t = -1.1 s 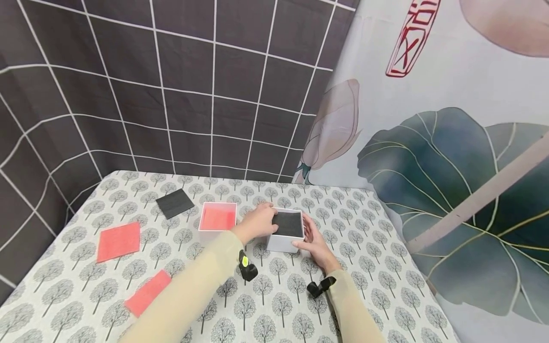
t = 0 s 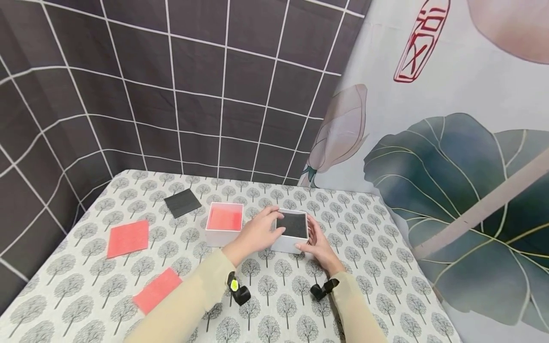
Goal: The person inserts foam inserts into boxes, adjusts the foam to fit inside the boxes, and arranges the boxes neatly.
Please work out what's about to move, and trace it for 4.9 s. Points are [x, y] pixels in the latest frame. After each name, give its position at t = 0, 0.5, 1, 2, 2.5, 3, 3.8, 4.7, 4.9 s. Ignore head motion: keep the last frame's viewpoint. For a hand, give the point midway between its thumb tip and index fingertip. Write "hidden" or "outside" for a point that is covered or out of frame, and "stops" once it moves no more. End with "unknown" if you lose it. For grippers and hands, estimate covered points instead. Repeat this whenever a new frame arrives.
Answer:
left hand: [287, 223] [278, 234] [269, 244] [224, 230] [204, 214] [197, 211] [191, 201] stops

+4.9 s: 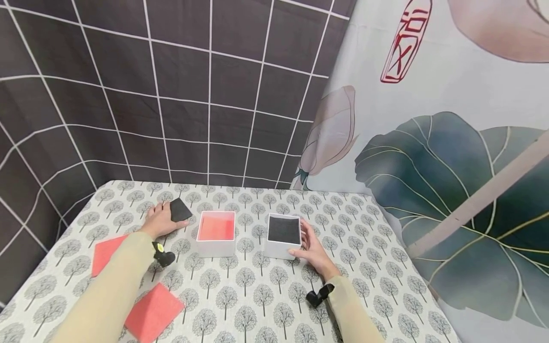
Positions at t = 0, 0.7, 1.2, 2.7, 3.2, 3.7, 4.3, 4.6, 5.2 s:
black foam square: [178, 211] [177, 212] [175, 211] [167, 226] [171, 231] [185, 234] [209, 234] [224, 234] [245, 233]
left hand: [178, 212] [177, 214] [171, 215] [165, 227] [170, 233] [184, 234] [209, 234] [226, 234] [245, 231]

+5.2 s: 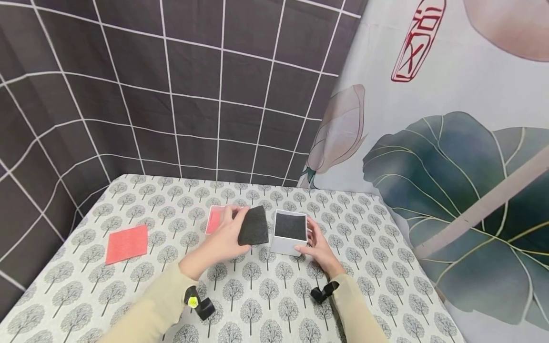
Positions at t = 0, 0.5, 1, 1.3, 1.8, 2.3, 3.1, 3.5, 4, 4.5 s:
black foam square: [253, 227] [269, 224] [281, 220] [288, 220] [292, 222] [294, 224] [296, 225] stops
left hand: [252, 226] [268, 224] [282, 221] [290, 221] [295, 222] [298, 224] [300, 223] [302, 227] stops

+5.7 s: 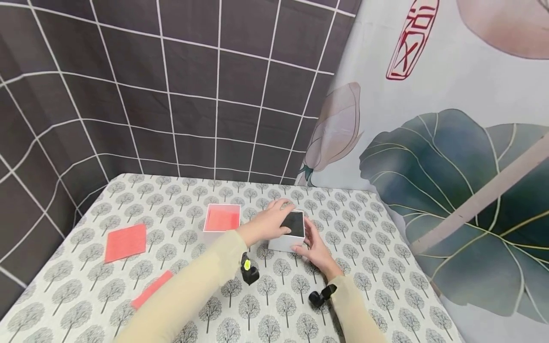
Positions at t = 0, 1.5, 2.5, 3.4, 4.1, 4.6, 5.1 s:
red foam square: [153, 290] [153, 290] [160, 298] [165, 294] [165, 287] [171, 275] [178, 257]
left hand: [298, 218] [223, 220] [173, 279] [174, 294] [173, 286] [177, 275] [184, 255]
right hand: [302, 232] [257, 243] [241, 229] [235, 223] stops

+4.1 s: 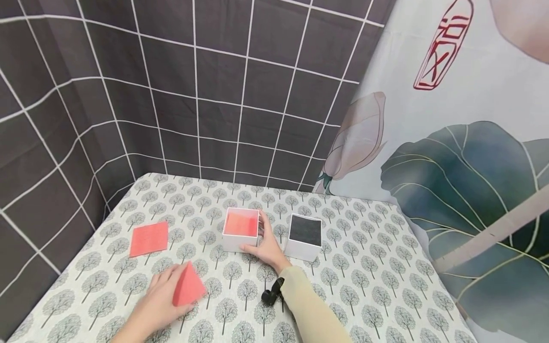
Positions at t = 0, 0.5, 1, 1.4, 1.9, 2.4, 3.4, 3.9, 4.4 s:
red foam square: [187, 286] [193, 275] [201, 258] [208, 241] [232, 224] [242, 220] [247, 221] stops
left hand: [192, 285] [197, 275] [204, 255] [211, 239] [236, 223] [247, 221] stops

